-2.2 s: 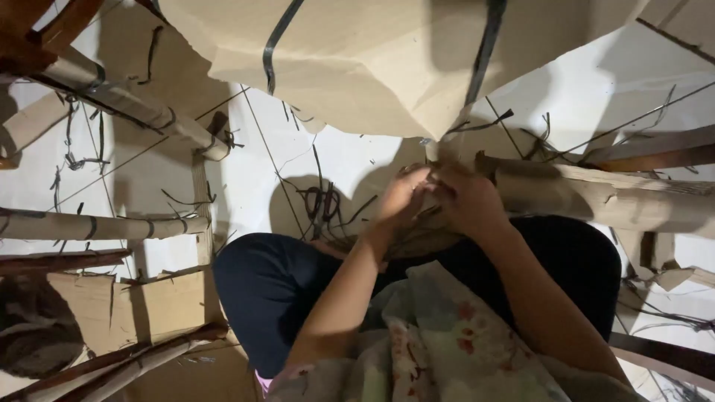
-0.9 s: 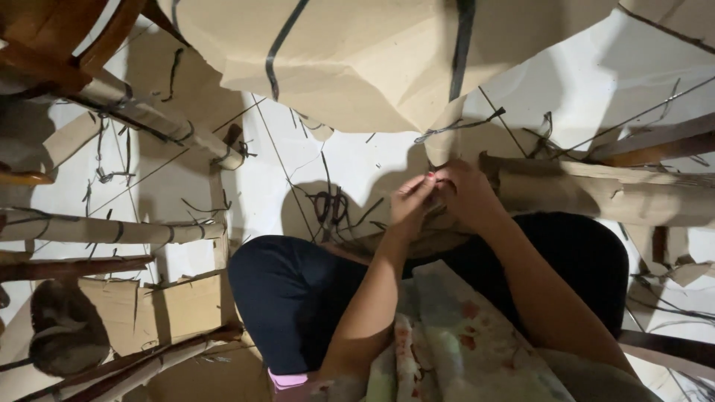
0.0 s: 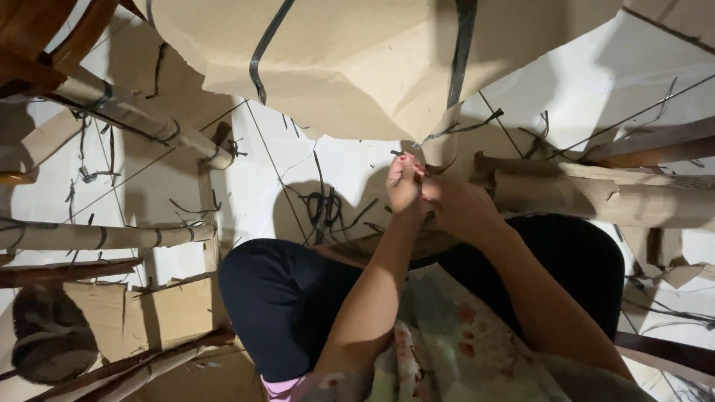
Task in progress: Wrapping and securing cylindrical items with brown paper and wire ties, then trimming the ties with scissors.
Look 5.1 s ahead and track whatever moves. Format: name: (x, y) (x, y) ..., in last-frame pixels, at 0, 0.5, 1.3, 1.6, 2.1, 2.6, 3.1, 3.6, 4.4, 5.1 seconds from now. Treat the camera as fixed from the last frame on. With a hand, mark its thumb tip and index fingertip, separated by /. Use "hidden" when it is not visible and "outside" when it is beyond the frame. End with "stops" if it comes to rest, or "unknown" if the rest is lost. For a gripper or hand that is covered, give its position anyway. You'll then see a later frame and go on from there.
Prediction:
black plastic tie: (422, 171) (433, 169) (442, 172) (436, 168) stops
left hand: (404, 153)/(415, 160) (398, 152)/(412, 153) (440, 174)/(440, 171) (434, 172)/(436, 173) (429, 166)/(430, 172) (419, 166)/(423, 168) (427, 191)/(421, 161) (426, 181)/(406, 158) (429, 181)/(414, 159) (406, 181)/(402, 169)
right hand: (425, 201)/(436, 203) (465, 167)/(462, 170) (455, 184)/(448, 183) (449, 167)/(439, 162) (450, 165)/(442, 165) (442, 171)/(440, 169) (443, 172)/(441, 190) (440, 177)/(438, 182) (441, 177)/(438, 172) (459, 176)/(460, 172)

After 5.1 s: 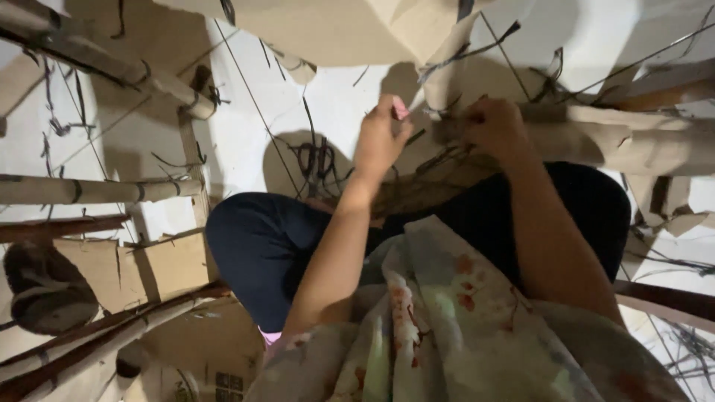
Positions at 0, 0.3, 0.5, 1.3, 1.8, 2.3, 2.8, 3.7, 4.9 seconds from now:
black plastic tie: hidden (436, 161) (436, 161) (386, 170) (354, 133) (354, 157) (368, 156) (422, 167) (464, 73)
left hand: (406, 125)/(402, 112) (415, 175)/(412, 163) (412, 181)/(409, 176) (388, 139)/(389, 145) (356, 139)/(364, 135) (351, 153)/(343, 135) (353, 164)/(361, 163) (398, 156)/(394, 168) (405, 102)/(402, 100)
right hand: (464, 120)/(466, 116) (459, 173)/(473, 166) (467, 158)/(476, 162) (394, 205)/(382, 170) (404, 151)/(398, 157) (354, 198)/(361, 188) (379, 154)/(384, 148) (468, 168)/(472, 169) (526, 71)/(519, 67)

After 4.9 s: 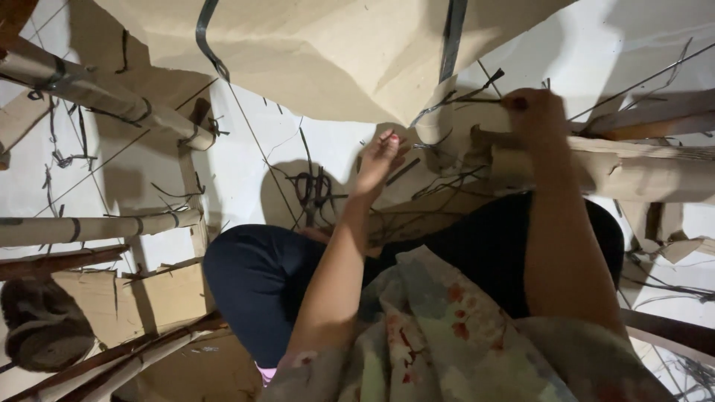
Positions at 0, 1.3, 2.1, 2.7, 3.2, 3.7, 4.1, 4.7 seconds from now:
black plastic tie: (452, 105) (427, 169) (393, 155) (375, 150) (405, 152) (409, 150) (405, 153) (401, 149)
left hand: (395, 134)/(394, 131) (409, 169)/(413, 168) (379, 156)/(381, 160) (365, 153)/(374, 158) (391, 153)/(388, 152) (394, 156)/(408, 153) (396, 159)/(403, 157) (392, 151)/(392, 149)
right hand: (513, 102)/(506, 97) (424, 166)/(455, 161) (388, 150)/(419, 151) (373, 140)/(400, 140) (422, 140)/(421, 133) (423, 172)/(425, 178) (400, 171)/(407, 173) (407, 155)/(403, 156)

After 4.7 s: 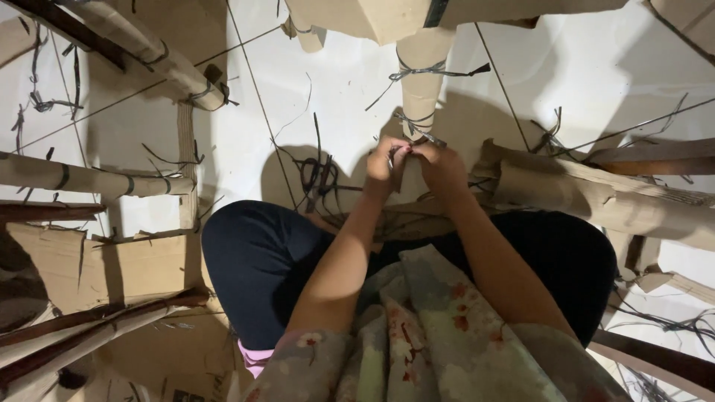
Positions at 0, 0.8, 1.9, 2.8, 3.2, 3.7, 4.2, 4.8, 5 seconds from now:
left hand: (408, 143)/(407, 141) (400, 145)/(397, 145) (388, 152)/(390, 147) (378, 138)/(378, 135) (411, 144)/(410, 148) (416, 148)/(415, 145) stops
right hand: (419, 150)/(415, 151) (419, 154)/(413, 155) (401, 175)/(405, 183) (441, 143)/(445, 150) (433, 145)/(435, 148) (429, 143)/(432, 153) (418, 166)/(418, 177) (426, 142)/(425, 147) (423, 142)/(422, 145)

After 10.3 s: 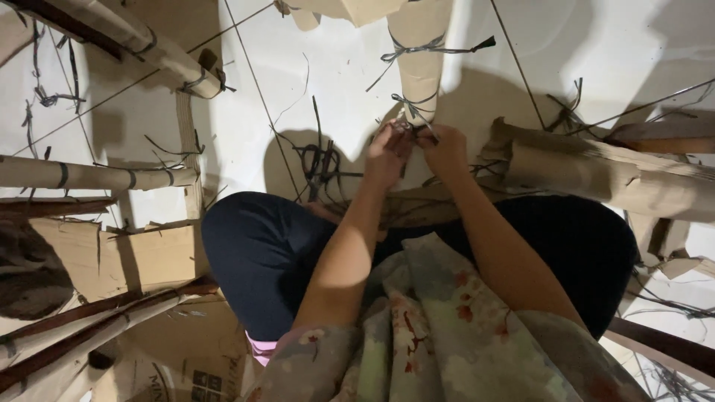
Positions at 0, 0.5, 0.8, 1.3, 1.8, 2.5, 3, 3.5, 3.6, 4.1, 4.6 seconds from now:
short black plastic strip: (317, 117) (317, 117) (317, 117) (317, 117) (317, 117) (317, 117) (311, 127) (325, 131) (335, 135) (335, 135) hidden
left hand: (390, 126)/(398, 122) (407, 130)/(404, 130) (401, 134)/(395, 125) (314, 178)/(318, 165) (300, 169)/(312, 159) (302, 170)/(314, 157) (301, 160)/(310, 141) (363, 205)/(369, 158) (374, 195)/(376, 170) (401, 232)/(402, 227) (376, 233)/(385, 228)
right hand: (422, 137)/(418, 135) (434, 128)/(433, 134) (442, 131)/(443, 126) (402, 182)/(411, 183) (371, 182)/(376, 181) (364, 215)/(364, 206) (351, 207)/(355, 195) (354, 188)/(362, 176) (381, 178)/(379, 180) (404, 164)/(402, 152) (354, 171)/(361, 165)

